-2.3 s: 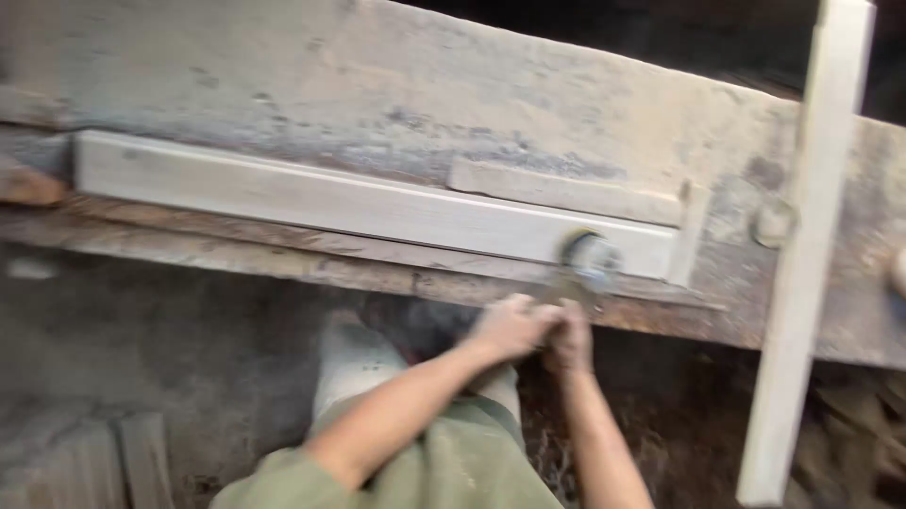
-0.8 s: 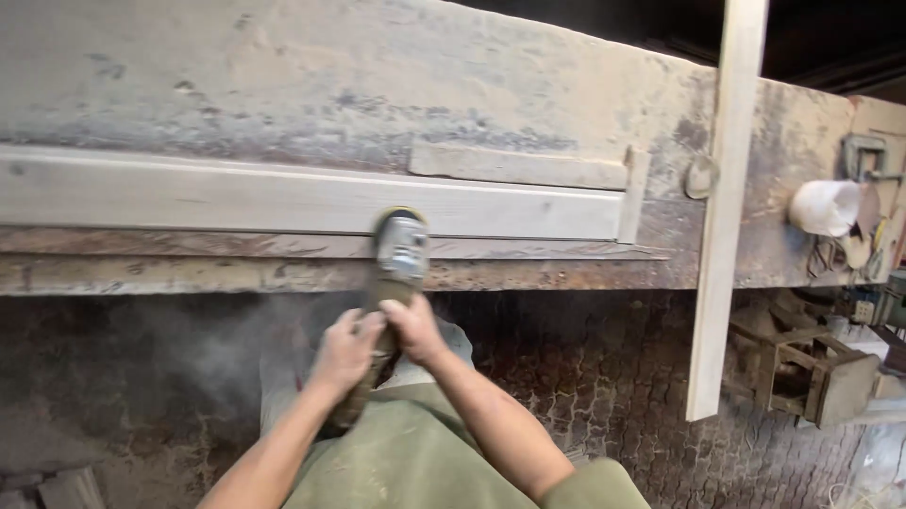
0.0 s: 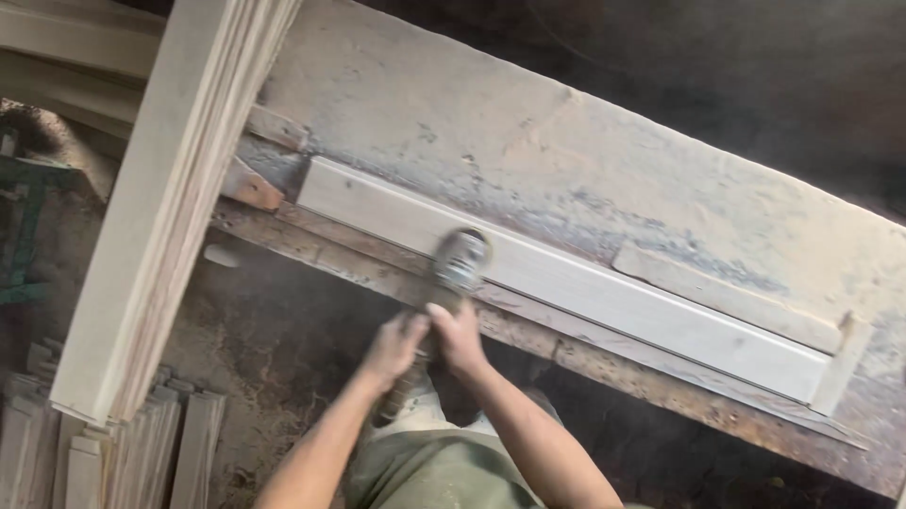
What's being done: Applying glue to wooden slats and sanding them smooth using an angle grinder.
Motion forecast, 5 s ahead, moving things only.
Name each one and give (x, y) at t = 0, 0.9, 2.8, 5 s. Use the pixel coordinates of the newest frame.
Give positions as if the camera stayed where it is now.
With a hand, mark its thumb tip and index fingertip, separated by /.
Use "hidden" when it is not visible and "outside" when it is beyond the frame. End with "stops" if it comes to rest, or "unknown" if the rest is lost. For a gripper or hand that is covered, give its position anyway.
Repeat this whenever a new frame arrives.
angle grinder with sanding disc: (449, 287) (667, 369) hidden outside
pale wooden slat: (552, 280) (552, 280) (592, 301) hidden
left hand: (427, 322)/(430, 323) (709, 415)/(668, 399) (645, 310)/(619, 271) unknown
right hand: (432, 307)/(434, 297) (701, 402)/(683, 389) unknown

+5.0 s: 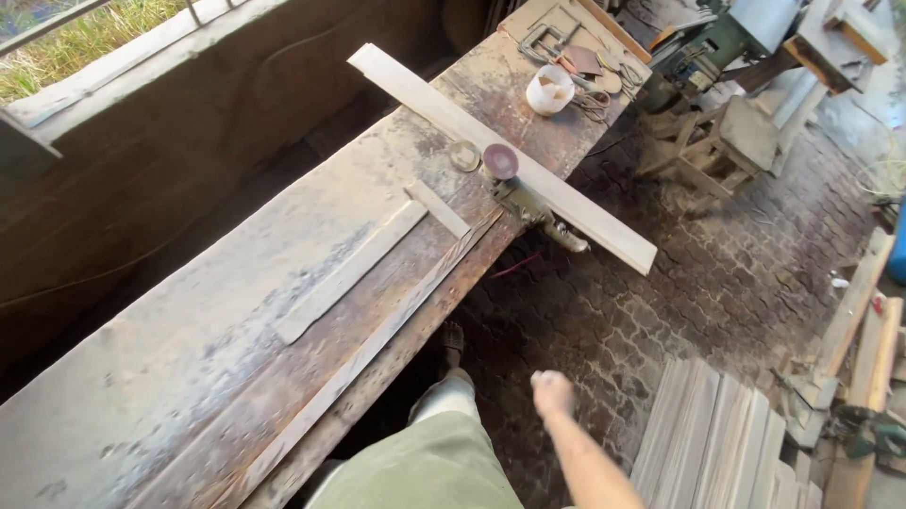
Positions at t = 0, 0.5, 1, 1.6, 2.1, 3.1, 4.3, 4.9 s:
angle grinder with sanding disc: (521, 201) (521, 201) (521, 201) (521, 201) (521, 201) (521, 201) (445, 250) (370, 379)
pale wooden slat: (503, 156) (503, 157) (526, 108) (384, 317) (258, 399) (241, 427) (260, 425) (260, 425)
right hand: (540, 375)/(534, 387) (565, 238)/(576, 201) (581, 172)/(592, 127) (497, 277)/(467, 244) (358, 346)/(341, 311) (390, 338)/(385, 319) (439, 260)/(414, 249) (361, 389)/(335, 394)

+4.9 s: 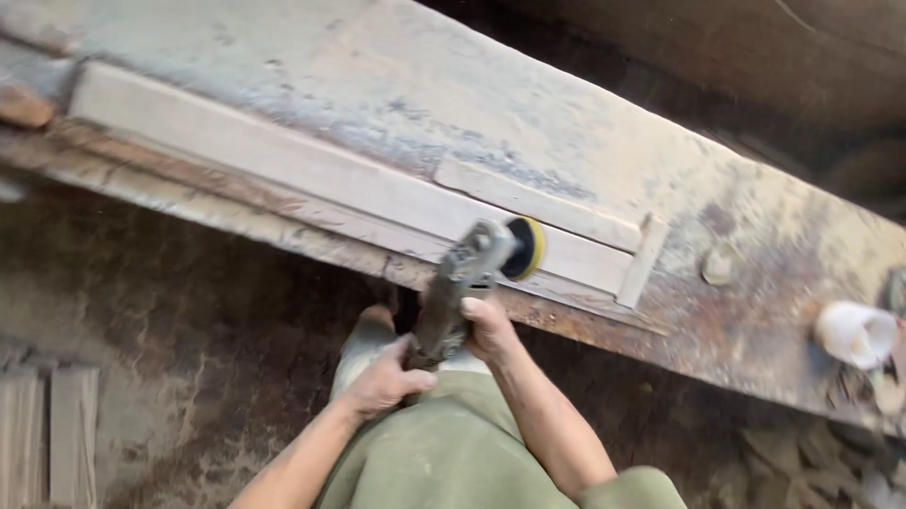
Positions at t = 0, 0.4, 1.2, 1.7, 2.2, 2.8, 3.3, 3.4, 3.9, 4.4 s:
angle grinder with sanding disc: (459, 286) (382, 264) (590, 308) (462, 266) (562, 309) (497, 297) (486, 285) (431, 269) (126, 191) (401, 271)
left hand: (428, 382)/(435, 356) (404, 335)/(376, 311) (606, 325)/(588, 319) (433, 290)/(437, 295) (571, 331)/(547, 325) (471, 325)/(473, 313) (480, 309)/(459, 312) (415, 291)/(400, 299) (100, 221)/(128, 226) (356, 288)/(347, 296)
right hand: (466, 309)/(443, 273) (368, 287)/(380, 261) (613, 313)/(604, 304) (451, 279)/(449, 269) (583, 313)/(565, 300) (488, 312)/(489, 304) (479, 293)/(475, 281) (413, 278)/(410, 268) (84, 202)/(117, 193) (354, 268)/(344, 264)

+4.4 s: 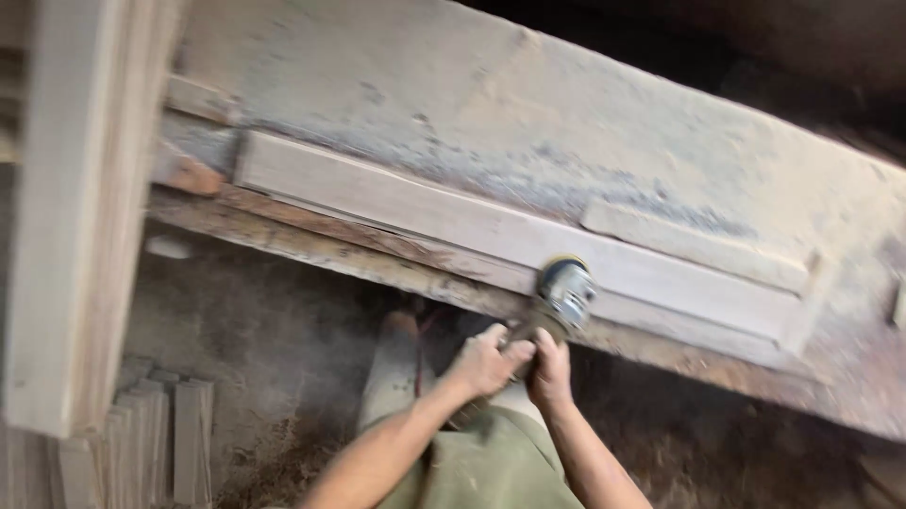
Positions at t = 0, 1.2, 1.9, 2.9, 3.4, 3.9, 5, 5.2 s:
angle grinder with sanding disc: (549, 315) (453, 288) (365, 247) (693, 341) (270, 226) (513, 303) (321, 255) (246, 237)
left hand: (535, 348)/(512, 350) (428, 320)/(427, 326) (352, 280)/(367, 282) (694, 364)/(649, 354) (255, 255)/(283, 243) (489, 342)/(482, 336) (305, 288)/(316, 295) (228, 270)/(254, 262)
right hand: (533, 329)/(520, 323) (446, 310)/(446, 294) (343, 264)/(360, 253) (696, 343)/(664, 329) (246, 241)/(259, 235) (506, 318)/(507, 300) (297, 277)/(304, 261) (238, 255)/(251, 245)

